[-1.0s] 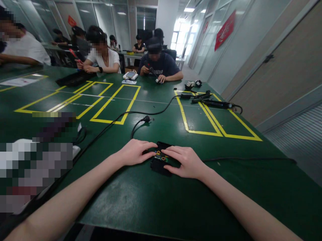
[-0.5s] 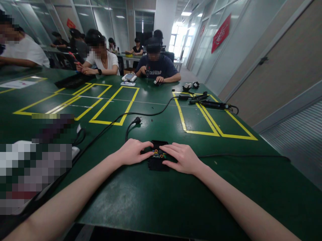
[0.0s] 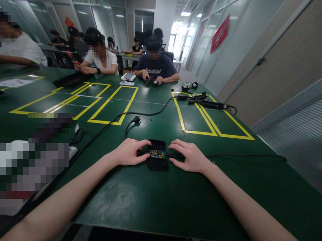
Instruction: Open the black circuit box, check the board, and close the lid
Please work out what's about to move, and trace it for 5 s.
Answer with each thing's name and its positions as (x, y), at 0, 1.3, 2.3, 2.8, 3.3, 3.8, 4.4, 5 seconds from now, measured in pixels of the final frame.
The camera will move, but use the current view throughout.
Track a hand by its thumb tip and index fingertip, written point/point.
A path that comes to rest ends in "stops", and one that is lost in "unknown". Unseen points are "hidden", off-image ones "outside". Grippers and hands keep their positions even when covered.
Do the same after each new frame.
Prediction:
left hand: (148, 155)/(150, 147) (150, 148)/(139, 157) (150, 146)/(144, 152) (152, 145)/(147, 150) (151, 144)/(146, 150) (151, 143)/(144, 150) (154, 158)/(155, 142) (153, 159)/(155, 149)
right hand: (170, 158)/(167, 151) (170, 151)/(172, 155) (168, 148)/(169, 153) (166, 150)/(168, 155) (166, 151)/(168, 156) (165, 152)/(170, 157) (165, 152)/(168, 156) (165, 151)/(162, 146)

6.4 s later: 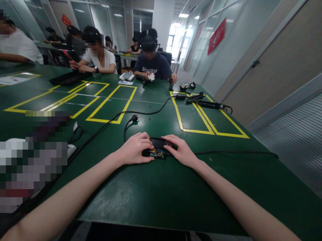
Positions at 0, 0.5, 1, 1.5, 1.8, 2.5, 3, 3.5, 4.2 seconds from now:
black plastic box lid: (157, 143) (158, 143) (157, 145) (156, 148) (156, 151) (156, 148) (158, 150) stops
left hand: (152, 158)/(153, 151) (153, 158)/(152, 152) (152, 158)/(157, 141) (152, 157)/(151, 150) (152, 157)/(151, 153) (152, 155)/(155, 147) (155, 155)/(156, 149) (156, 157)/(157, 149) (156, 156)/(159, 147)
right hand: (164, 145)/(159, 139) (164, 147)/(160, 141) (165, 148)/(162, 147) (162, 157)/(167, 157) (161, 158)/(160, 153) (159, 155)/(158, 149) (159, 155)/(156, 149) (158, 158)/(158, 151) (160, 157)/(158, 149)

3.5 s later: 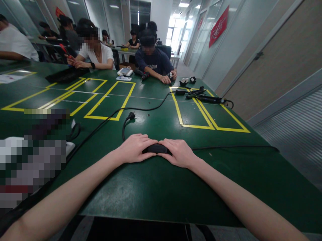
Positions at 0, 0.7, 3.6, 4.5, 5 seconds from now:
black circuit box with board and power cord: (157, 150) (158, 149) (225, 128) stops
black plastic box lid: (157, 147) (158, 147) (224, 125) stops
right hand: (157, 154)/(157, 147) (160, 152)/(157, 145) (227, 130)/(232, 128) unknown

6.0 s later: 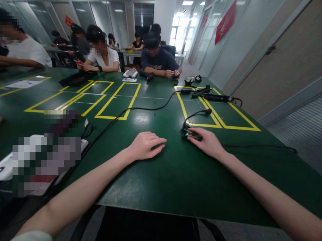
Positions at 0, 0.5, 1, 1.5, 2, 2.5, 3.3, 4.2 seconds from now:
black circuit box with board and power cord: (191, 135) (170, 154) (169, 153) (167, 154) (163, 149) stops
black plastic box lid: (188, 129) (179, 134) (167, 140) (164, 139) (164, 138) (162, 137) stops
left hand: (164, 146)/(166, 143) (168, 161)/(160, 151) (165, 167)/(165, 148) (158, 151)/(159, 148) (155, 147)/(154, 147) (154, 146)/(153, 147) (155, 145)/(154, 144) (157, 154)/(157, 144)
right hand: (188, 138)/(186, 131) (168, 156)/(163, 146) (169, 156)/(164, 148) (166, 159)/(161, 144) (168, 152)/(164, 144) (168, 148)/(164, 138) (172, 154)/(166, 140) (171, 151)/(167, 140)

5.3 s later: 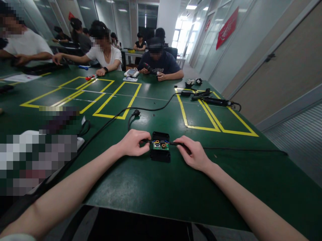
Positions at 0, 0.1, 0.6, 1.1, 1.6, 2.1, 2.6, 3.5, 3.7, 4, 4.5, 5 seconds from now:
black circuit box with board and power cord: (160, 147) (160, 149) (160, 154) (160, 153) (160, 152) (162, 145) stops
left hand: (147, 144)/(148, 145) (148, 146)/(147, 147) (148, 151)/(146, 152) (149, 152)/(145, 153) (149, 152)/(146, 153) (151, 145)/(151, 146) (150, 145)/(149, 145) (151, 143)/(153, 144) (153, 143)/(154, 145) (155, 143)/(154, 145) (154, 142)/(154, 139) (155, 143)/(157, 140)
right hand: (177, 146)/(172, 144) (177, 149)/(173, 147) (177, 153)/(173, 153) (174, 154)/(173, 155) (172, 152)/(170, 153) (171, 142)/(174, 150) (170, 142)/(174, 150) (171, 142)/(173, 147) (171, 142)/(172, 146) (171, 142)/(170, 145) (171, 141)/(165, 136) (171, 141)/(166, 140)

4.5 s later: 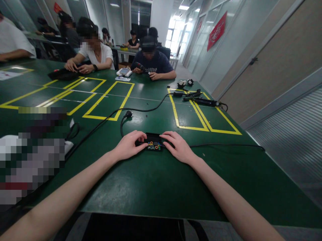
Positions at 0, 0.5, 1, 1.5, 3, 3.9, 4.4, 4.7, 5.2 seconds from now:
black circuit box with board and power cord: (154, 146) (154, 146) (155, 147) (155, 147) (155, 151) stops
black plastic box lid: (153, 137) (154, 137) (155, 137) (155, 138) (155, 147) (156, 151) stops
left hand: (147, 144)/(147, 140) (148, 144)/(150, 141) (148, 144)/(150, 143) (148, 145)/(149, 146) (149, 154)/(152, 146) (153, 156)/(155, 149) (155, 155)/(156, 148) (155, 156)/(158, 148) (155, 157)/(160, 146)
right hand: (164, 142)/(158, 137) (163, 142)/(159, 141) (163, 142)/(160, 142) (164, 141)/(160, 134) (161, 156)/(164, 154) (157, 157)/(156, 152) (158, 155)/(154, 148) (158, 155)/(155, 149) (159, 154)/(157, 150)

